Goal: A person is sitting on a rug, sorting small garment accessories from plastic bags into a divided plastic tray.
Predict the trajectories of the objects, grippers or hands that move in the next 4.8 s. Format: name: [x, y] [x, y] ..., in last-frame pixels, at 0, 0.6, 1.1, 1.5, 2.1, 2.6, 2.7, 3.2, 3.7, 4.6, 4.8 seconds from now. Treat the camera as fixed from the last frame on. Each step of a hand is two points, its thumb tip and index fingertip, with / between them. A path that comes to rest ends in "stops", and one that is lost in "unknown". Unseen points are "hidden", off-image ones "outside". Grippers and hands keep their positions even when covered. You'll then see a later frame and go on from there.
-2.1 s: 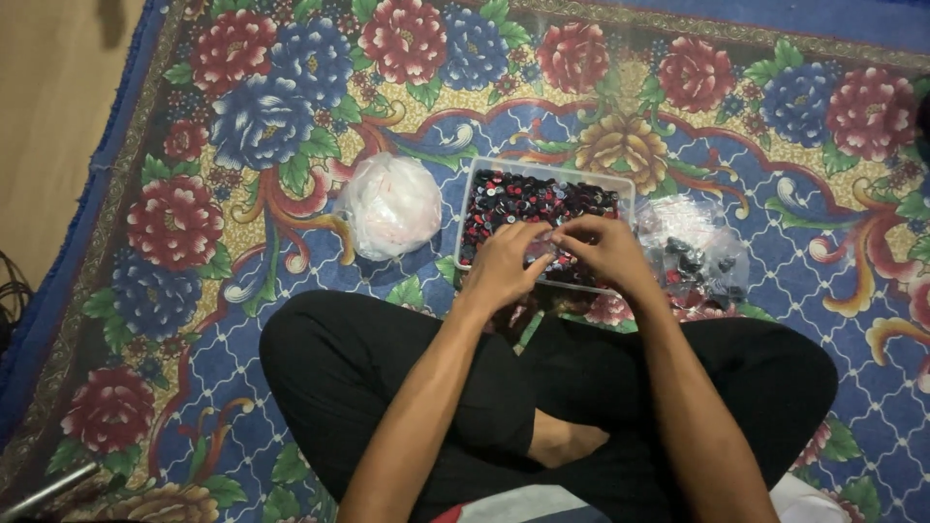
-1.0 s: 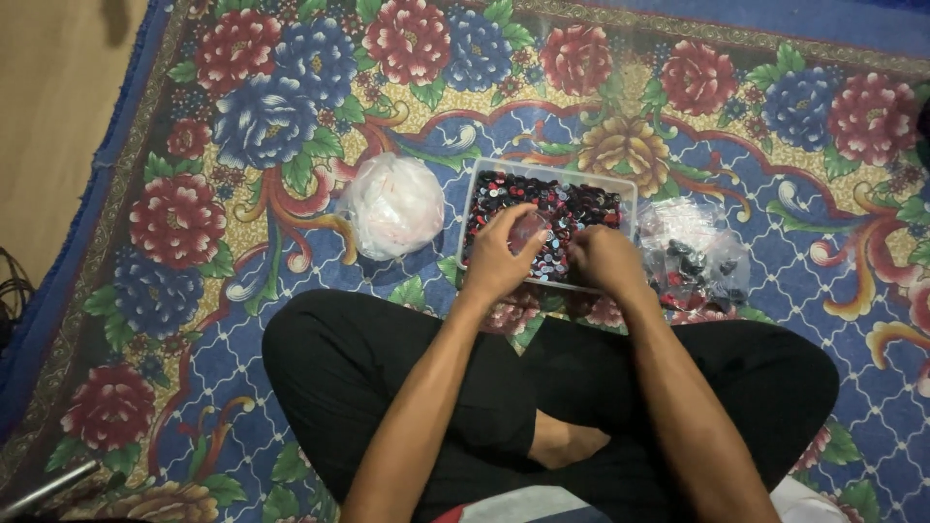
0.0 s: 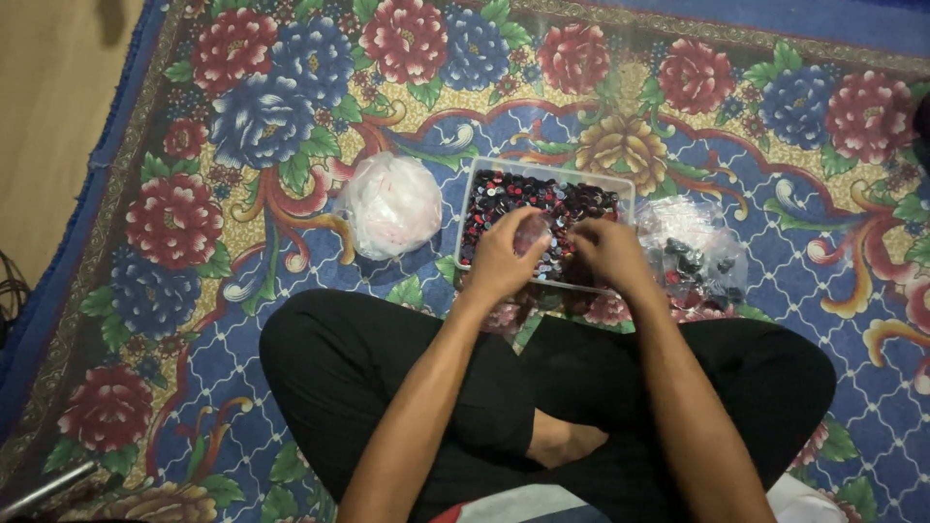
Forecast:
small clear zip bag: [530, 232] [529, 232] [530, 232] [544, 247] [523, 228] [522, 226] [523, 226] [539, 237] [543, 241] [516, 222] [516, 222]
left hand: [549, 243]/[541, 213] [547, 238]/[535, 211] [547, 243]/[536, 212] [549, 264]/[552, 227] [544, 233]/[534, 209] [544, 232]/[532, 208] [543, 232]/[533, 209] [551, 251]/[547, 219] [551, 257]/[552, 222] [537, 222]/[529, 204] [537, 223]/[530, 205]
right hand: [572, 243]/[571, 236] [569, 267]/[566, 262] [573, 254]/[574, 250] [562, 251]/[561, 243] [567, 256]/[567, 251] [569, 260]/[569, 256] [571, 255]/[571, 252] [573, 235]/[574, 226] [561, 242]/[560, 232] [575, 252]/[575, 249] [581, 247]/[578, 246]

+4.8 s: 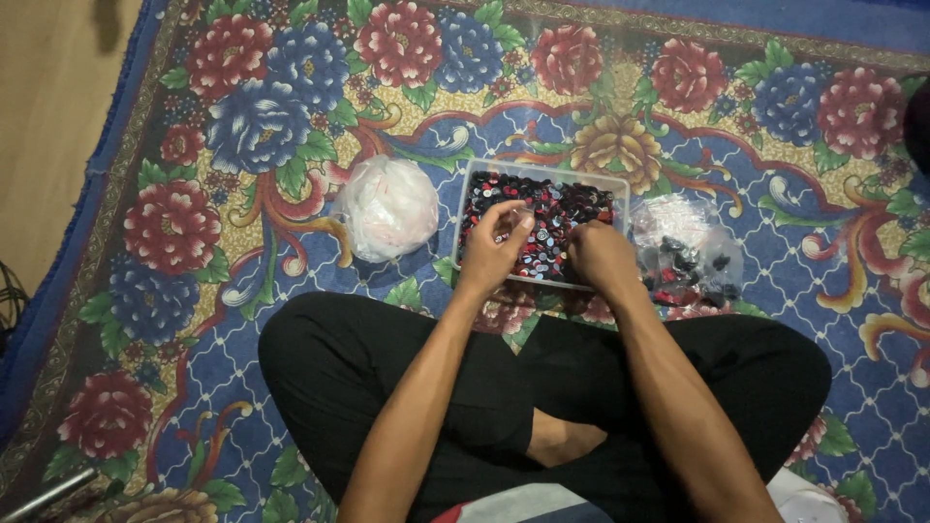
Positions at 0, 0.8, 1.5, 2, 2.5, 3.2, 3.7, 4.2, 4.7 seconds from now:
small clear zip bag: [510, 222] [537, 239] [518, 227] [519, 227] [523, 228] [537, 237] [523, 228] stops
left hand: [531, 222]/[523, 204] [546, 253]/[543, 221] [539, 229]/[528, 206] [541, 230]/[530, 208] [542, 232]/[531, 209] [547, 254]/[545, 220] [543, 230]/[534, 207] stops
right hand: [576, 246]/[573, 244] [559, 236]/[557, 227] [581, 232]/[578, 226] [577, 241]/[575, 232] [582, 226]/[581, 224] [551, 233]/[552, 228] [583, 222]/[584, 218] [577, 231]/[576, 223] [575, 232]/[575, 225]

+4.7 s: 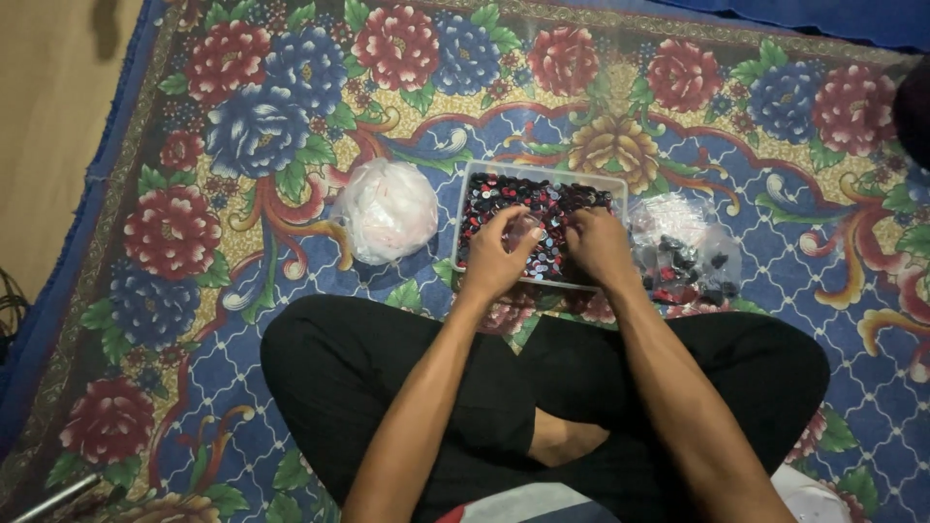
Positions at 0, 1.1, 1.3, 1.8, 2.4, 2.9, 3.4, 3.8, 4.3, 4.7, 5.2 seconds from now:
small clear zip bag: [520, 231] [526, 232] [527, 233] [534, 234] [538, 235] [539, 232] [538, 232] [540, 234] [541, 237] [555, 232] [709, 243]
left hand: [537, 235]/[528, 213] [540, 247]/[534, 218] [539, 250]/[530, 219] [536, 228]/[538, 226] [536, 229]/[538, 226] [536, 225]/[537, 223] [529, 221]/[532, 219] [546, 228]/[544, 224] [541, 232]/[540, 226] [539, 232]/[542, 218] [416, 201]/[420, 198]
right hand: [570, 233]/[570, 226] [545, 235]/[552, 219] [542, 239]/[544, 227] [542, 239]/[544, 226] [545, 236]/[547, 230] [547, 232]/[551, 226] [552, 230]/[555, 224] [547, 232]/[553, 226] [547, 233]/[550, 227] [564, 232]/[565, 222] [719, 218]/[711, 212]

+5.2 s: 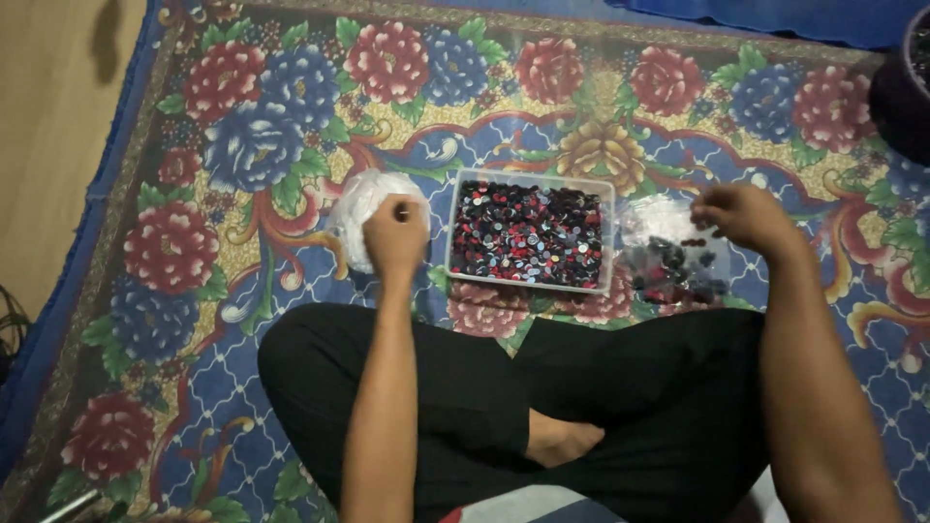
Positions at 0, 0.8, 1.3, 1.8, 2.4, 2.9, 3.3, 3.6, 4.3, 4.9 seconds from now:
small clear zip bag: hidden hidden hidden [449, 208] [524, 220] [534, 249] [532, 251] [537, 258] [535, 262] [502, 235]
left hand: [412, 209]/[415, 206] [369, 239]/[370, 218] [361, 227]/[347, 204] [427, 199]/[414, 176] [516, 235]/[500, 205] [540, 274]/[548, 224] [547, 263]/[541, 228] [549, 267]/[547, 236] [546, 273]/[546, 241] [522, 241]/[504, 218]
right hand: [703, 216]/[695, 211] [724, 217]/[733, 203] [711, 213]/[718, 201] [637, 201]/[635, 185] [549, 233]/[549, 230] [546, 255]/[547, 254] [550, 247]/[546, 246] [548, 255]/[549, 258] [552, 261]/[554, 266] [575, 227]/[578, 226]

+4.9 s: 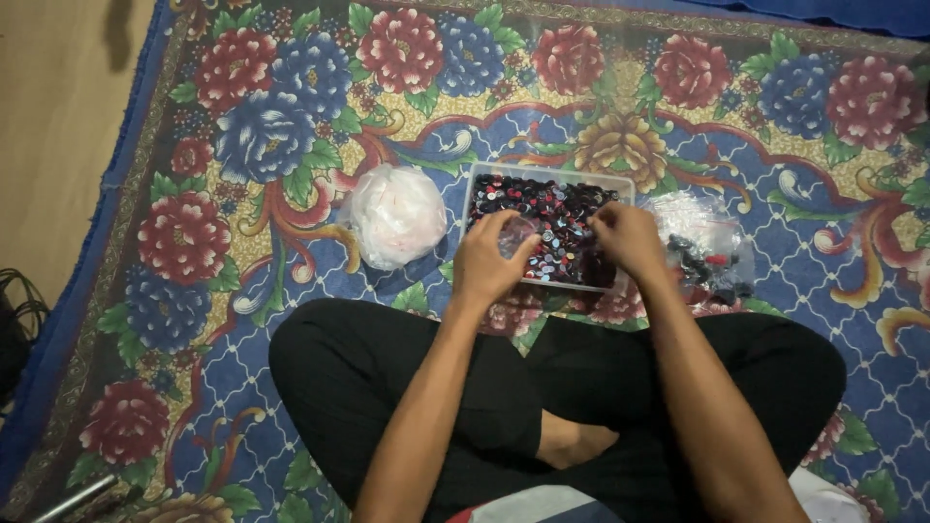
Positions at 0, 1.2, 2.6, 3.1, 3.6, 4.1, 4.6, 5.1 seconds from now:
small clear zip bag: [516, 237] [528, 247] [533, 241] [543, 244] stops
left hand: [537, 244]/[519, 218] [545, 262]/[535, 228] [554, 251]/[539, 217] [549, 262]/[547, 223] stops
right hand: [593, 225]/[596, 223] [579, 221]/[580, 217] [555, 261]/[553, 251] [562, 242]/[560, 231] [562, 239]/[560, 232] [580, 260]/[582, 255] [581, 263]/[582, 260] [572, 233]/[568, 228]

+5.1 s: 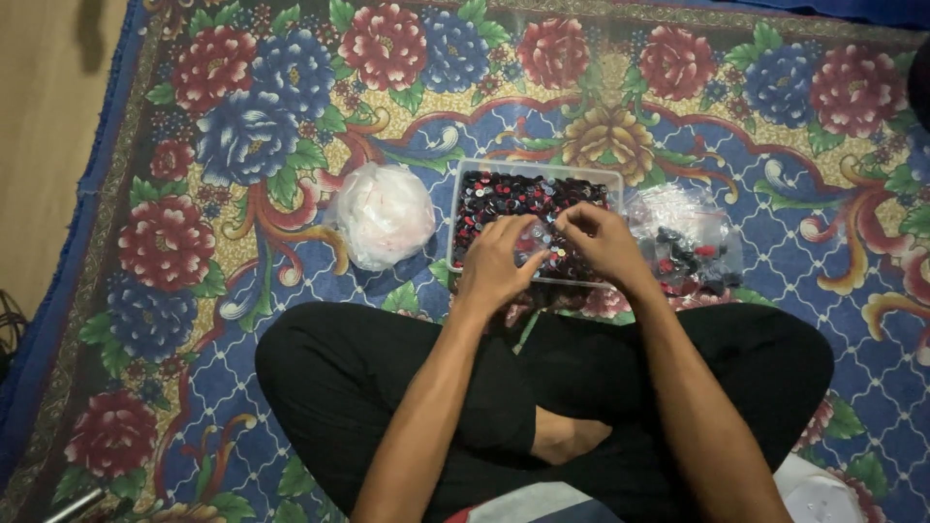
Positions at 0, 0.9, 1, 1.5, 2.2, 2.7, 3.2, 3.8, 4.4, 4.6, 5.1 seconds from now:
left hand: [544, 260]/[536, 220] [540, 249]/[526, 216] [540, 248]/[526, 215] [539, 249]/[527, 216] [540, 256]/[530, 221] [544, 264]/[540, 231] [541, 247]/[527, 218] [540, 248]/[526, 218] [545, 261]/[541, 227] [548, 256]/[539, 222] [543, 240]/[527, 215]
right hand: [562, 230]/[558, 225] [562, 258]/[559, 249] [559, 260]/[553, 250] [554, 265]/[553, 257] [565, 237]/[559, 230] [553, 249]/[551, 238] [578, 251]/[573, 244] [581, 253]/[585, 251] [551, 248]/[549, 236] [563, 236]/[562, 225] [573, 254]/[571, 247]

